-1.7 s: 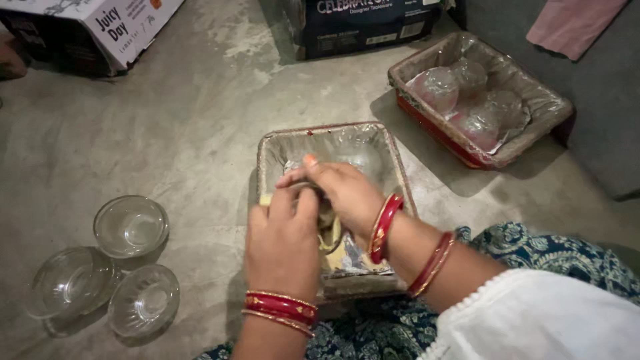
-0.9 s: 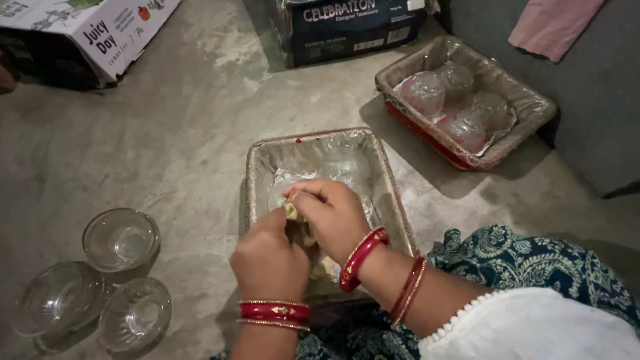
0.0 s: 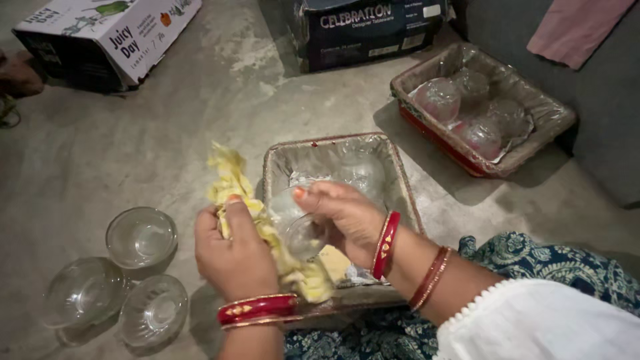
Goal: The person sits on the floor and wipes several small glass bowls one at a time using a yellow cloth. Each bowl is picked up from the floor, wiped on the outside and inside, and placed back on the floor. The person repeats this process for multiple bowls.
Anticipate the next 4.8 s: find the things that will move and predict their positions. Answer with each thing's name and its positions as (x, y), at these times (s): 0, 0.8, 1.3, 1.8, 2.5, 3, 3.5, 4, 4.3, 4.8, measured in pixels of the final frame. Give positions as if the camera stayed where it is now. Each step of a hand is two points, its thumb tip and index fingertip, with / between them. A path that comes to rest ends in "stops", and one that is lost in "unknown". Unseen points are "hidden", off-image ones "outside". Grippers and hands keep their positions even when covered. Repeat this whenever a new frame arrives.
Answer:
yellow cloth: (250, 215) (277, 242) (286, 227) (294, 204) (286, 204) (264, 251) (284, 201) (254, 234) (290, 209) (293, 216)
small clear glass bowl: (297, 222) (287, 240) (290, 241) (311, 234) (310, 219) (274, 236) (308, 228) (297, 243) (316, 232) (315, 226)
left hand: (232, 197)/(233, 202) (248, 197)/(260, 199) (261, 203)/(275, 206) (290, 212)/(278, 196) (299, 219)/(269, 193) (246, 206)/(270, 205) (298, 217)/(285, 197) (252, 197)/(278, 198) (301, 198)/(297, 216) (300, 201)/(305, 212)
right hand: (298, 191)/(305, 200) (304, 262)/(274, 238) (315, 277)/(277, 262) (303, 264)/(279, 250) (318, 200)/(287, 197) (289, 240)/(259, 236) (301, 223)/(289, 220) (320, 242)/(303, 247) (316, 213)/(321, 228) (317, 193)/(320, 221)

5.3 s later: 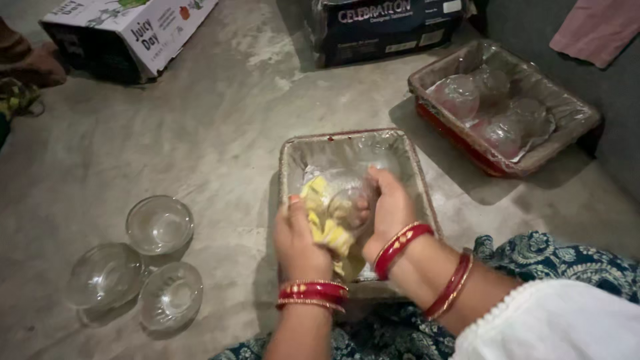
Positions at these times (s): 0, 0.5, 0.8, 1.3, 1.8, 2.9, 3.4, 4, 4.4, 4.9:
yellow cloth: (324, 222) (331, 261) (331, 261) (331, 261) (331, 261) (343, 234) (332, 245) (324, 187) (323, 223) (326, 213)
small clear glass bowl: (345, 205) (310, 215) (236, 284) (170, 290) (177, 287) (170, 298) stops
small clear glass bowl: (327, 190) (327, 190) (327, 190) (327, 190) (327, 190) (323, 191) (321, 189) (363, 220) (347, 224) (350, 223)
left hand: (293, 198)/(314, 199) (298, 238)/(281, 208) (211, 279)/(222, 265) (152, 293)/(152, 293) (167, 291)/(165, 286) (354, 254)/(328, 225) (310, 241)/(306, 226) (358, 230)/(353, 214) (335, 221)/(328, 217) (378, 267)/(359, 213)
right hand: (372, 166)/(368, 184) (310, 206)/(319, 206) (246, 286)/(232, 283) (185, 318)/(177, 315) (189, 314)/(175, 310) (331, 201)/(303, 181) (326, 214)/(301, 155) (359, 172)/(330, 194) (345, 189)/(330, 197) (343, 179)/(321, 200)

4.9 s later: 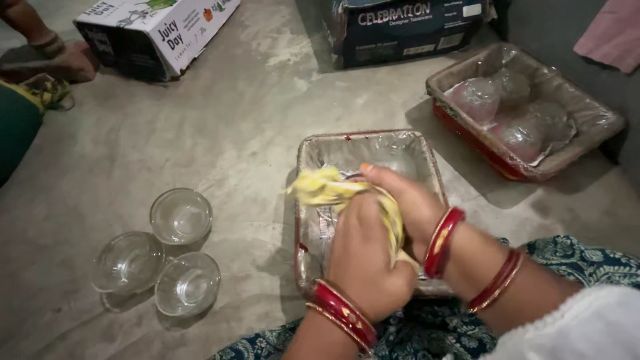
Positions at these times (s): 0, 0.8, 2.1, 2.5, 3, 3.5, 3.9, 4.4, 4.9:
yellow cloth: (350, 195) (356, 198) (378, 197) (362, 195) (371, 194) (357, 187) (369, 228) (347, 202) (353, 175)
small clear glass bowl: (368, 212) (372, 205) (374, 188) (379, 194) (375, 204) (369, 200) (365, 197) (365, 193) (358, 194)
left hand: (398, 251)/(382, 199) (396, 234)/(382, 180) (394, 212)/(366, 167) (383, 226)/(383, 188) (381, 221)/(379, 187) (377, 211)/(365, 176) (377, 198)/(373, 175) (378, 221)/(363, 186) (387, 190)/(358, 162)
right hand: (365, 167)/(342, 187) (370, 161)/(345, 174) (373, 146)/(359, 156) (371, 153)/(360, 173) (369, 161)/(353, 178) (370, 155)/(356, 179) (358, 163)/(333, 166) (367, 146)/(338, 175) (363, 186)/(343, 185)

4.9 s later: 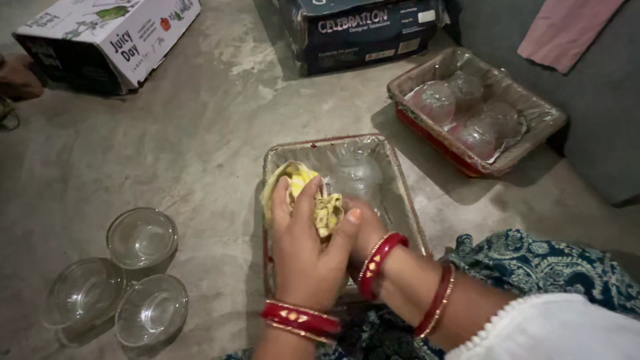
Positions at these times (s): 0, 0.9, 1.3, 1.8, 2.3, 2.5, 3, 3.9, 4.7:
yellow cloth: (308, 198) (293, 209) (283, 248) (289, 212) (270, 214) (287, 192) (258, 243) (280, 240) (270, 236)
small clear glass bowl: (320, 212) (313, 225) (290, 235) (308, 211) (302, 211) (319, 218) (303, 241) (307, 228) (299, 240)
left hand: (343, 211)/(312, 184) (298, 204)/(286, 201) (246, 207)/(267, 208) (290, 214)/(265, 196) (269, 210)/(267, 193) (328, 211)/(309, 189) (243, 189)/(268, 209) (239, 212)/(270, 205) (234, 213)/(254, 208)
right hand: (323, 204)/(303, 205) (298, 251)/(287, 247) (294, 259)/(273, 232) (315, 200)/(288, 192) (332, 197)/(308, 192) (320, 207)/(300, 205) (305, 233)/(287, 236) (341, 187)/(334, 209) (314, 214)/(297, 229)

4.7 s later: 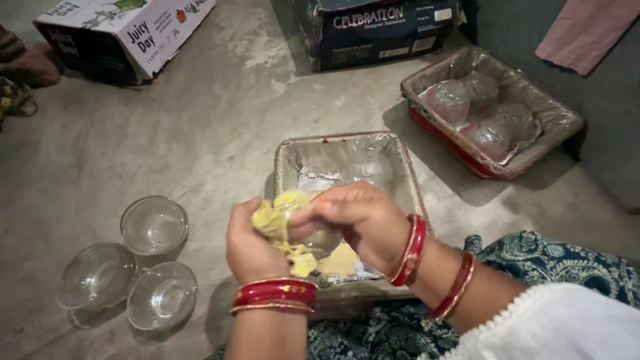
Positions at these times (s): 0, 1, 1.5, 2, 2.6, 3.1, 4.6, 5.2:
yellow cloth: (281, 225) (341, 199) (335, 227) (319, 251) (337, 253) (337, 253) (337, 253) (354, 245)
small clear glass bowl: (310, 228) (346, 204) (333, 212) (328, 216) (144, 299) (150, 300) (161, 297) (161, 297)
left hand: (249, 200)/(268, 196) (355, 218)/(342, 199) (335, 213)/(329, 209) (298, 223)/(295, 223) (123, 322)/(129, 306) (124, 337)/(128, 328) (298, 220)/(286, 207) (333, 240)/(332, 233)
right hand: (326, 204)/(308, 218) (351, 159)/(327, 178) (335, 179)/(321, 180) (352, 170)/(316, 187) (169, 295)/(172, 262) (176, 299)/(174, 268) (347, 180)/(327, 169) (330, 207)/(306, 184)

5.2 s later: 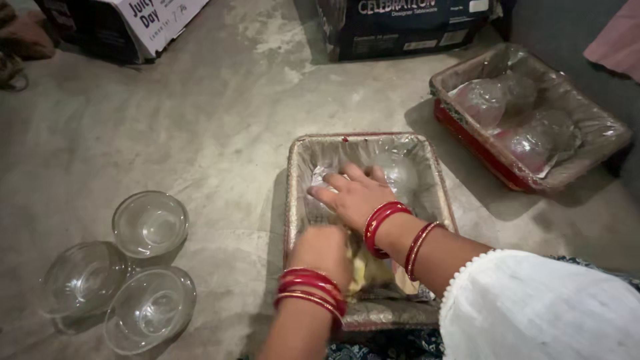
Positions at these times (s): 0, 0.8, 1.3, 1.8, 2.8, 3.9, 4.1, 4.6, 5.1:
yellow cloth: (362, 265) (406, 251) (359, 248) (340, 232) (357, 237) (348, 234) (281, 230) (297, 229) (360, 209)
small clear glass bowl: (335, 198) (388, 247) (362, 243) (351, 240) (362, 230) (358, 231) (353, 227) (319, 256) (357, 233)
left hand: (338, 257)/(338, 248) (391, 273)/(388, 247) (356, 238)/(348, 220) (353, 240)/(331, 226) (346, 219)/(349, 205) (365, 264)/(364, 232) (301, 223)/(297, 197) (275, 192)/(301, 208) (377, 220)/(339, 203)
right hand: (337, 219)/(311, 190) (383, 184)/(360, 213) (358, 204)/(332, 201) (349, 208)/(332, 201) (352, 186)/(329, 198) (370, 185)/(333, 186) (366, 172)/(359, 186) (323, 267)/(297, 258) (335, 250)/(321, 225)

